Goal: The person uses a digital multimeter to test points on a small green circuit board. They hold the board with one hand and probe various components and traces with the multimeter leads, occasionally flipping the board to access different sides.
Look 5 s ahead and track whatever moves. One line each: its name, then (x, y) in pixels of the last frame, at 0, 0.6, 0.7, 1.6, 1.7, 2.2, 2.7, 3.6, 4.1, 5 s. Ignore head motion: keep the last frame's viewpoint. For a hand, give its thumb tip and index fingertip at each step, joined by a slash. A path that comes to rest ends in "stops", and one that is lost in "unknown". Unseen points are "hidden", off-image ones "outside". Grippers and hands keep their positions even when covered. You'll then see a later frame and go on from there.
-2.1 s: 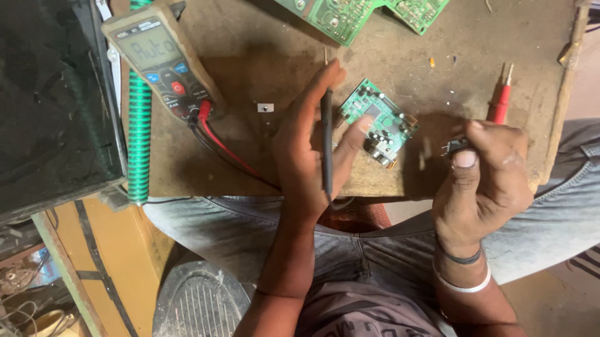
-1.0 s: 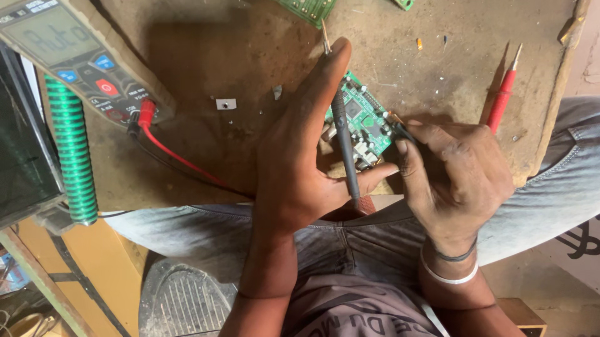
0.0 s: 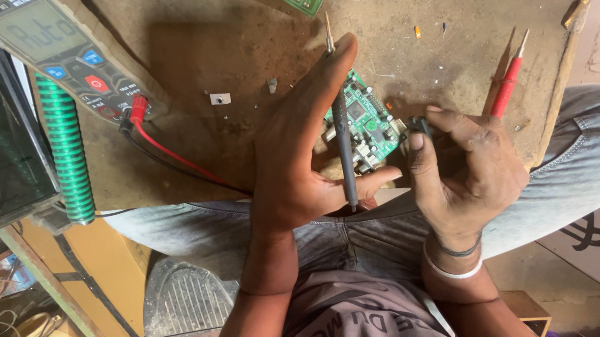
small green circuit board: (361, 120) (360, 118) (359, 116) (360, 109) (362, 110) (363, 107) (364, 103) (372, 102) stops
black multimeter probe: (343, 131) (342, 128) (341, 127) (350, 118) (352, 118) (352, 118) (349, 117) (354, 124) stops
black multi-pin IC chip: (421, 126) (416, 125) (415, 125) (414, 127) (411, 124) (404, 125) (400, 130) (392, 129) stops
left hand: (401, 176)/(344, 59) (401, 166)/(341, 57) (396, 158)/(342, 55) (377, 138)/(345, 45) (384, 150)/(348, 49) (391, 144)/(343, 46) (390, 154)/(343, 48) (381, 149)/(360, 51) stops
right hand: (420, 126)/(437, 119) (413, 124)/(429, 119) (411, 126)/(429, 118) (408, 127)/(427, 119) (406, 126)/(427, 122) (399, 134)/(417, 116) (396, 139)/(407, 120) stops

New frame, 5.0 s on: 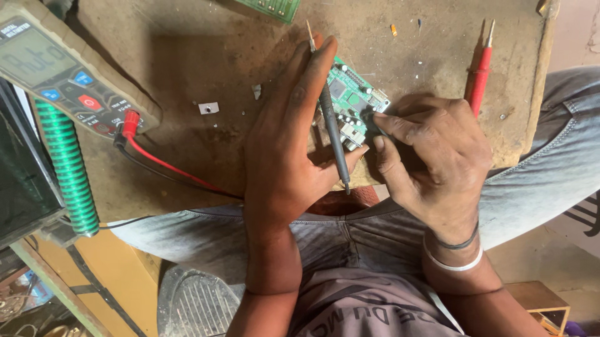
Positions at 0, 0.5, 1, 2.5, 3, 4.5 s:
small green circuit board: (348, 98) (348, 98) (347, 97) (335, 101) (335, 101) (338, 119)
black multimeter probe: (331, 123) (330, 123) (331, 121) (277, 137) (262, 133) (254, 140)
black multi-pin IC chip: (372, 122) (370, 120) (371, 120) (381, 121) (385, 116) (402, 106)
left hand: (364, 143)/(326, 51) (363, 142)/(326, 50) (363, 139)/(327, 50) (298, 107)/(301, 68) (285, 113)/(272, 78) (287, 126)/(290, 101)
right hand: (373, 133)/(380, 115) (372, 133)/(379, 116) (374, 134)/(382, 117) (383, 131)/(392, 117) (389, 126)/(403, 112) (406, 114)/(418, 109)

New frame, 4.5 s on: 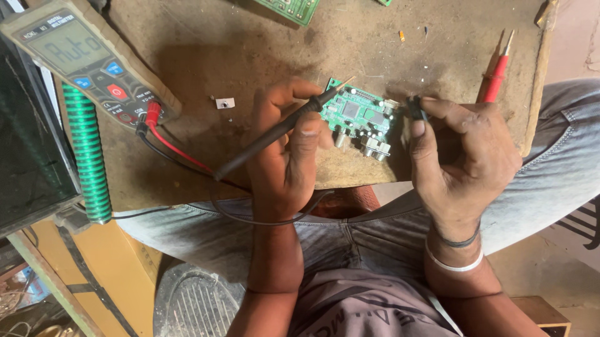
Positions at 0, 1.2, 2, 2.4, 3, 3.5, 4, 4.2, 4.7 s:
small green circuit board: (358, 116) (370, 97) (369, 102) stops
black multimeter probe: (277, 132) (286, 129) (316, 136) (316, 137) (315, 136) (316, 137) (316, 136) (316, 137) (316, 141)
black multi-pin IC chip: (416, 109) (407, 112) (401, 114) (391, 119) (384, 120) (384, 118) (385, 119) (389, 120) (401, 113)
left hand: (312, 120)/(311, 98) (327, 107)/(322, 88) (359, 119)/(352, 102) (361, 120)/(351, 106) (361, 119)/(351, 104) (363, 121)/(351, 104) (362, 121)/(352, 104) (362, 121)/(352, 104) (363, 125)/(353, 119)
right hand: (419, 116)/(431, 111) (410, 122)/(422, 113) (406, 126)/(420, 109) (397, 127)/(406, 117) (395, 130)/(403, 120) (395, 127)/(407, 124) (396, 126)/(408, 124) (402, 130)/(413, 125) (414, 123)/(424, 123)

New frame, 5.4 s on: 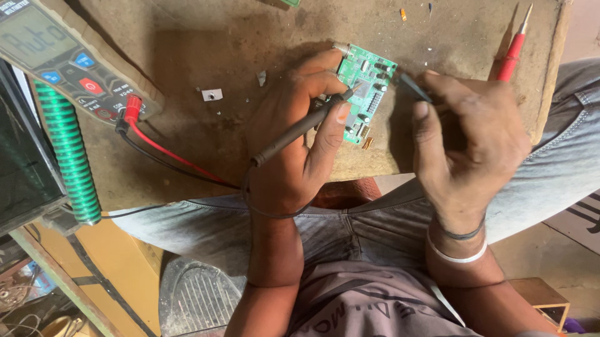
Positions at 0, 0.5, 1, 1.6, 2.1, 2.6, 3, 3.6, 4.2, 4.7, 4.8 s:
small green circuit board: (362, 94) (362, 93) (365, 96) (369, 94) (366, 94) (363, 95) (362, 97) (361, 104) (358, 103) (359, 108) (359, 110)
black multimeter probe: (302, 126) (311, 130) (314, 134) (314, 135) (311, 134) (310, 135) (308, 131) (310, 131) (310, 133) (303, 129) (303, 131)
black multi-pin IC chip: (413, 89) (411, 88) (421, 84) (412, 80) (409, 79) (410, 84) (405, 90) (406, 58) stops
left hand: (345, 103)/(334, 95) (356, 108)/(342, 99) (358, 116)/(346, 106) (359, 116)/(346, 105) (357, 115)/(345, 106) (356, 116)/(342, 105) (355, 113)/(343, 105) (356, 117)/(345, 110) (356, 117)/(348, 112) (351, 114)/(347, 106) (350, 116)/(347, 110)
right hand: (421, 103)/(432, 86) (415, 101)/(421, 86) (426, 100)/(435, 87) (425, 101)/(429, 85) (422, 103)/(422, 87) (420, 104)/(421, 88) (419, 103)/(421, 94) (398, 103)/(404, 94) (386, 104)/(393, 100) (402, 111)/(407, 107) (432, 107)/(440, 101)

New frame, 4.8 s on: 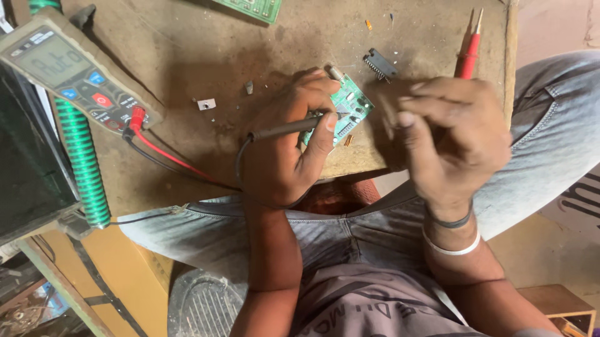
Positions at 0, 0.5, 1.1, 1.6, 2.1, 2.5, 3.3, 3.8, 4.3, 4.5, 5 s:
small green circuit board: (340, 107) (341, 109) (335, 104) (336, 103) (338, 98) (339, 98) (345, 93) (343, 94) (342, 99) stops
black multimeter probe: (292, 127) (301, 124) (310, 125) (310, 130) (309, 127) (309, 129) (304, 127) (300, 122) (296, 117) stops
red multimeter probe: (470, 58) (470, 58) (470, 58) (470, 58) (470, 58) (470, 58) (470, 58) (470, 58) (470, 58) (470, 58) (490, 100)
left hand: (333, 112)/(330, 108) (341, 113)/(336, 107) (341, 110)/(329, 108) (341, 110)/(330, 109) (343, 107)/(331, 107) (340, 107)/(333, 106) (345, 106)/(337, 102) (340, 103)/(335, 102) (331, 105)/(330, 100) stops
right hand: (404, 102)/(410, 96) (371, 110)/(380, 103) (371, 112)/(373, 103) (367, 113)/(361, 95) (368, 101)/(375, 90) (367, 110)/(366, 93) (374, 100)/(381, 90) (378, 101)/(384, 94) (432, 86)/(484, 30) (430, 73)/(476, 30) (496, 105)/(530, 72)

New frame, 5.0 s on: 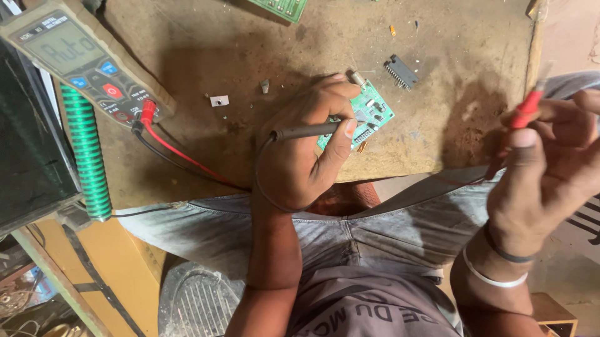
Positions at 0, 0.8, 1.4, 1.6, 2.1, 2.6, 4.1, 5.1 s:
red multimeter probe: (517, 126) (503, 180) (427, 186) (425, 185) (417, 184) (406, 187) (458, 176) (453, 174)
left hand: (350, 121)/(347, 116) (353, 119)/(349, 114) (354, 121)/(348, 116) (353, 120)/(349, 115) (351, 120)/(349, 113) (351, 121)/(349, 113) (357, 121)/(350, 116) (363, 130)/(355, 117)
right hand: (524, 133)/(563, 101) (509, 183)/(496, 140) (391, 151)/(406, 151) (392, 152)/(403, 152) (397, 153)/(398, 148) (377, 158)/(389, 148) (400, 145)/(407, 128) (389, 141)/(398, 129)

